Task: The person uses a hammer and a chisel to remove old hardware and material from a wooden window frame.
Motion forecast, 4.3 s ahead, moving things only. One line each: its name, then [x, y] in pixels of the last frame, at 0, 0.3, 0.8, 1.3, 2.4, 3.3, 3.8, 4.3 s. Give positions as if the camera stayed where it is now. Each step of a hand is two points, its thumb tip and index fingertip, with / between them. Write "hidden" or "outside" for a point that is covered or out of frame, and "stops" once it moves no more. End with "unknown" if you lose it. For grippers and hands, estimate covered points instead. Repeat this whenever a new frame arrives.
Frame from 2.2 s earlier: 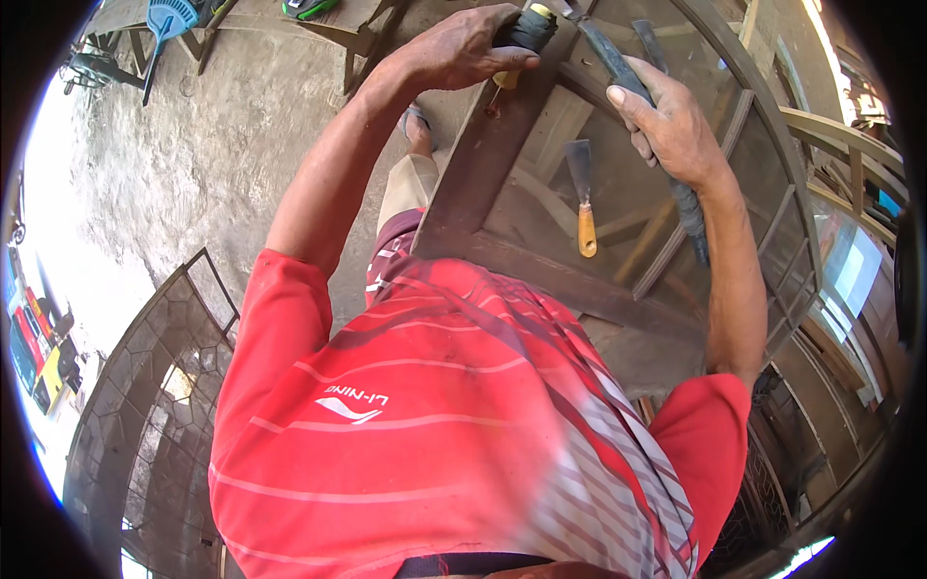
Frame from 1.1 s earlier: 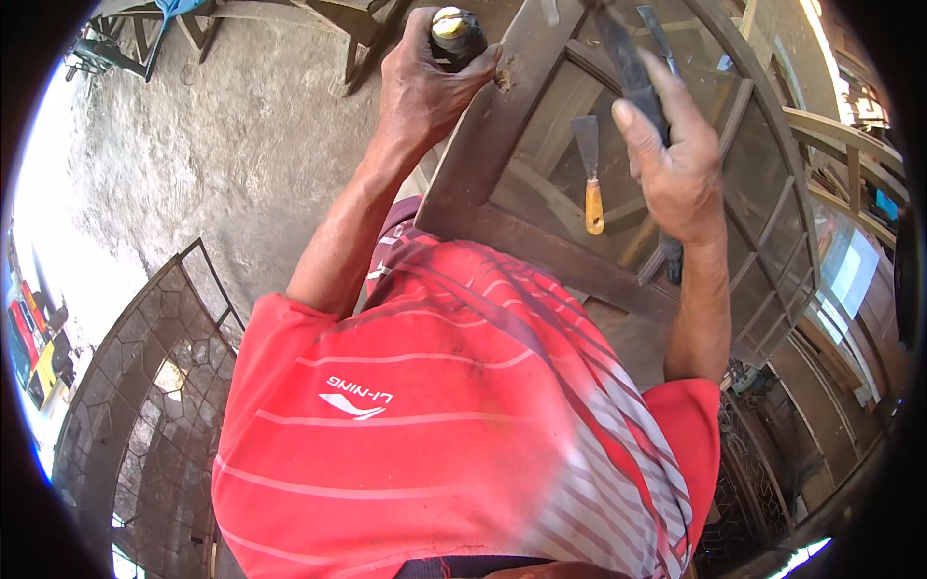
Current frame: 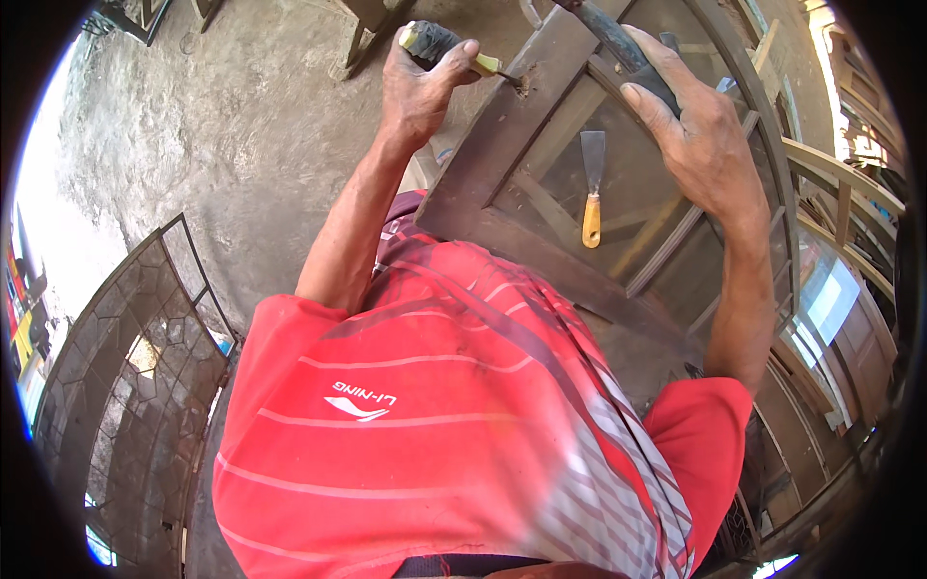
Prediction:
claw hammer with dark wrapped handle: [652, 84] [666, 102] [728, 64] [706, 40] [655, 109] outside outside outside
chisel with yellow and black handle: [455, 54] [467, 41] [489, 31] [494, 37] [470, 40] [454, 45] [477, 34] [478, 27]
left hand: [474, 43]/[453, 46] [502, 46]/[471, 36] [528, 35]/[484, 12] [536, 41]/[493, 19] [499, 39]/[476, 34] [484, 45]/[464, 42] [507, 25]/[477, 19] [512, 25]/[486, 14]
right hand: [632, 89]/[629, 30] [652, 109]/[657, 59] [695, 51]/outside [646, 42]/outside [641, 118]/[646, 72] outside unknown

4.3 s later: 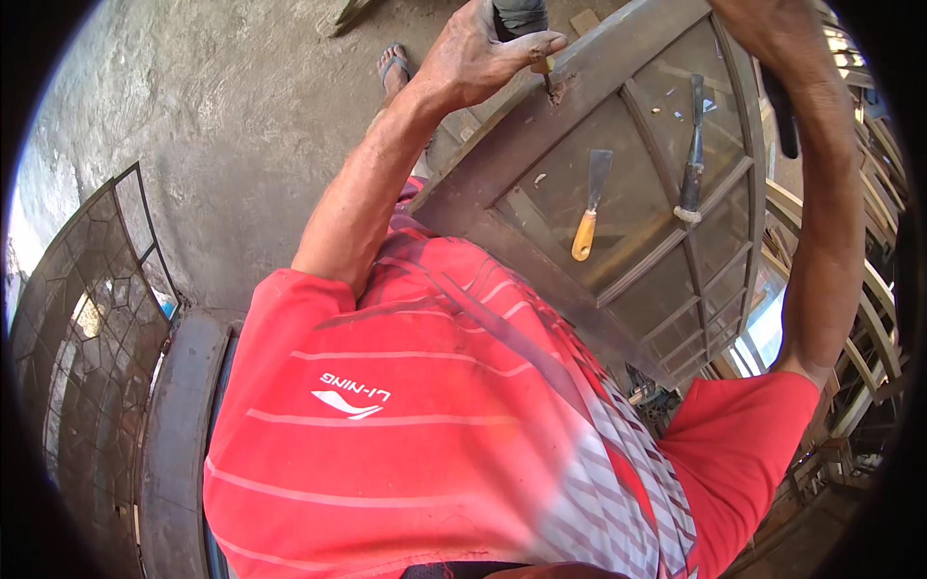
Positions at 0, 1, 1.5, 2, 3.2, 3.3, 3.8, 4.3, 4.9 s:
claw hammer with dark wrapped handle: [778, 101] [643, 237] [625, 257] stops
chisel with yellow and black handle: [527, 26] [579, 181] [571, 199] [576, 223] [549, 158] [537, 158] [542, 160] [547, 165] [578, 150]
left hand: [566, 35]/[538, 15] [578, 185]/[616, 162] [549, 203]/[577, 185] [526, 46]/[510, 19] [543, 100]/[528, 107] [539, 105]/[524, 109] [529, 104]/[527, 107] [528, 102]/[520, 108] [529, 104]/[510, 113]
right hand: outside [632, 240]/[649, 228] [594, 240]/[625, 235] [555, 226]/[590, 227] [554, 169]/[550, 150] [548, 171]/[541, 150] [547, 175]/[547, 153] [551, 170]/[550, 152] [584, 158]/[576, 144]

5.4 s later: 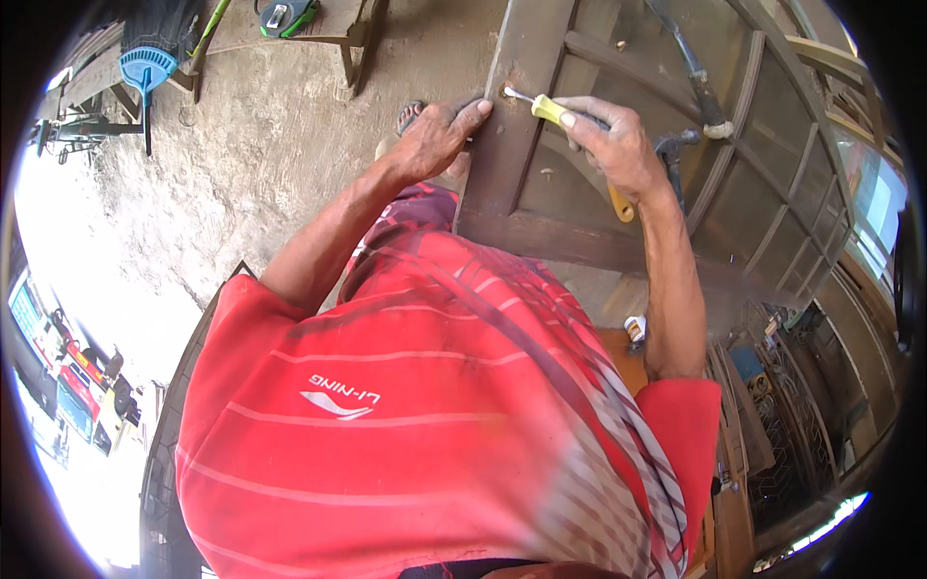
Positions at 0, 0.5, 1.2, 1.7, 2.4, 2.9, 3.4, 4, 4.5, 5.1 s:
claw hammer with dark wrapped handle: [674, 177] [674, 177] [674, 177] [674, 177] [678, 214] [671, 258] [603, 244] [637, 245] [649, 252] [654, 258]
chisel with yellow and black handle: [558, 114] [559, 121] [556, 120] [555, 132] [572, 150] [586, 133] [586, 126] [586, 124] [570, 124] [575, 142]
left hand: [484, 110]/[484, 117] [484, 109]/[487, 122] [484, 110]/[486, 121] [483, 113]/[485, 106] [576, 174]/[587, 143] [593, 155]/[588, 125] [593, 146]/[587, 116] [586, 142]/[582, 112] [600, 154]/[612, 126] [593, 169]/[594, 147]
right hand: [561, 123]/[554, 113] [568, 125]/[557, 120] [564, 122]/[551, 118] [568, 126]/[554, 124] [673, 220]/[701, 204] [652, 245]/[647, 249] [590, 224]/[595, 237] [604, 235]/[604, 239] [633, 241]/[628, 251] [654, 242]/[646, 252]

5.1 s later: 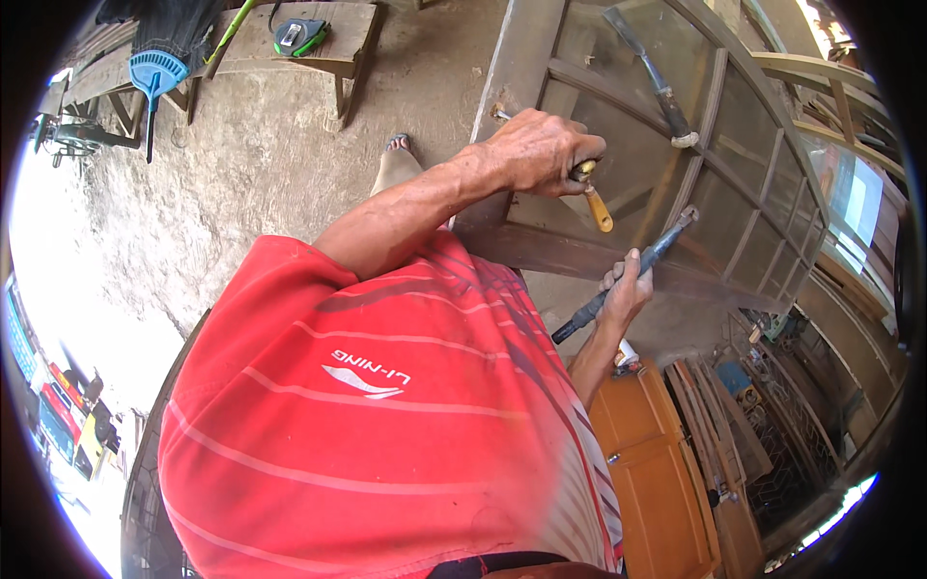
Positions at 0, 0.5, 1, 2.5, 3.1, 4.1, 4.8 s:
claw hammer with dark wrapped handle: [637, 266] [635, 251] [635, 254] [589, 209] [621, 218] [620, 236] [625, 253]
chisel with yellow and black handle: [562, 156] [564, 154] [570, 145] [498, 81] [505, 70] [552, 182] [526, 191]
left hand: [578, 179]/[578, 160] [587, 170]/[591, 156] [590, 163]/[590, 141] [544, 88]/[530, 75] [547, 90]/[530, 78] [555, 197]/[564, 180] [525, 212]/[547, 197]
right hand: [636, 250]/[629, 260] [632, 240]/[625, 251] [632, 243]/[626, 254] [580, 181]/[605, 169] [609, 166]/[637, 154] [610, 227]/[616, 233] [613, 243]/[617, 249]

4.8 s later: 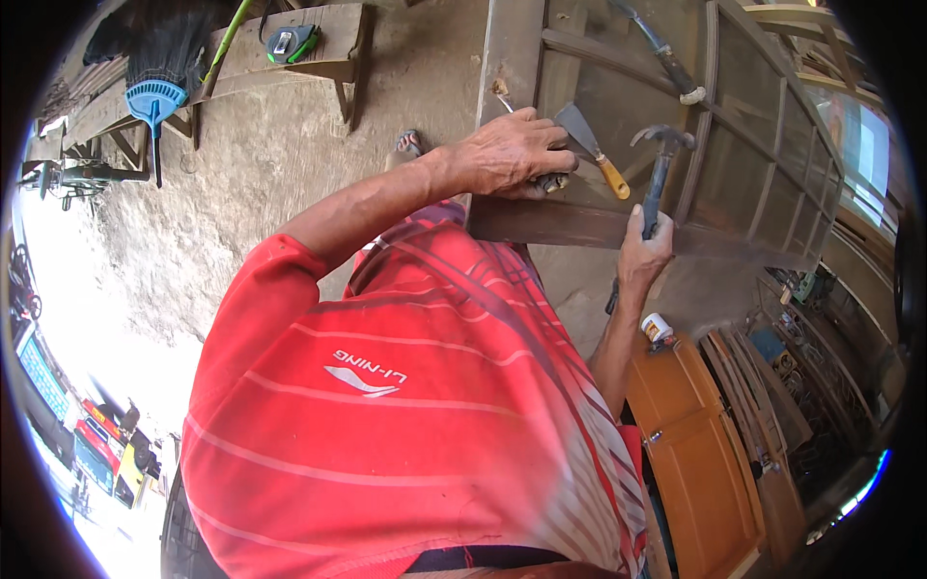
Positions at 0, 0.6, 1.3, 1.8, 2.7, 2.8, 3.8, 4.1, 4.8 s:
claw hammer with dark wrapped handle: [649, 214] [537, 271] [523, 261] [464, 270] [469, 250] [479, 279] [661, 20] outside [630, 112]
chisel with yellow and black handle: [540, 164] [538, 163] [529, 154] [519, 166] [526, 160] [540, 111] [516, 17] [525, 26] [495, 29]
left hand: [543, 186]/[563, 167] [531, 177]/[553, 159] [526, 172]/[538, 153] [520, 180]/[533, 164] [526, 180]/[547, 156] [549, 146]/[556, 109] [554, 15]/[543, 28] [558, 28]/[544, 40] [524, 32]/[517, 44]
right hand: [636, 209]/[640, 215] [524, 256]/[522, 250] [510, 252]/[501, 259] [469, 247]/[449, 245] [468, 235]/[452, 237] [478, 262]/[464, 260] outside outside [617, 121]/[628, 94]

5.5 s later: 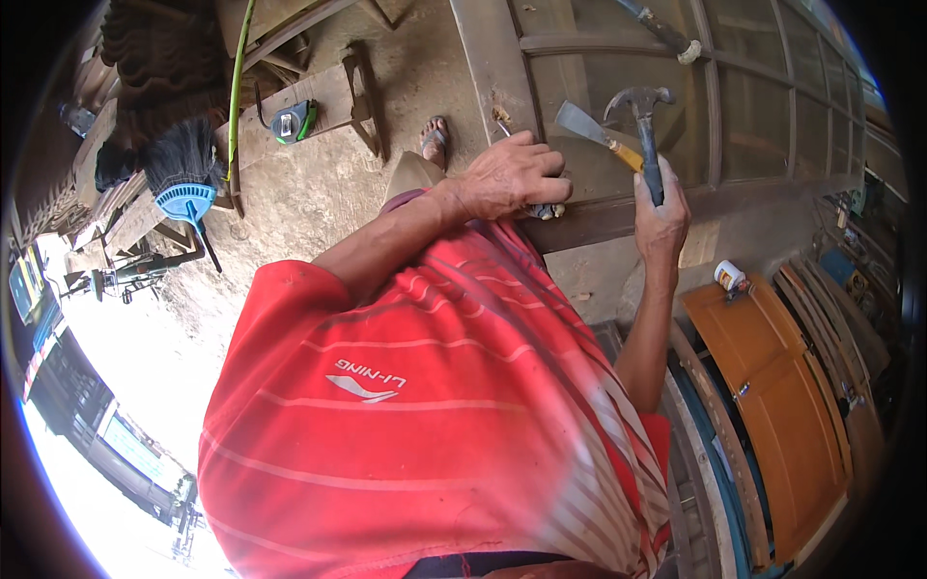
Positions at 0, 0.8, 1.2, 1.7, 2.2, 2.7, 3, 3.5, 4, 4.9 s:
claw hammer with dark wrapped handle: [653, 179] [658, 156] stops
chisel with yellow and black handle: [533, 184] [543, 169] [531, 157] [512, 161] [520, 159] [537, 145] [550, 116] [569, 121] [553, 106] [535, 163]
left hand: [543, 202]/[553, 192] [550, 202]/[552, 140] [509, 143]/[500, 139] [508, 138]/[501, 147] [509, 134]/[500, 148] [508, 143]/[501, 146] [532, 143]/[497, 134] [543, 152]/[523, 124] [530, 140]/[519, 114] [513, 144]/[523, 131]
right hand: [643, 178]/[659, 154] [536, 173]/[558, 139] [528, 162]/[533, 135] [505, 174]/[518, 138] [511, 164]/[523, 136] [537, 159]/[538, 122] [562, 128]/[539, 98] [567, 131]/[567, 110] [554, 116]/[555, 98] [525, 169]/[532, 151]

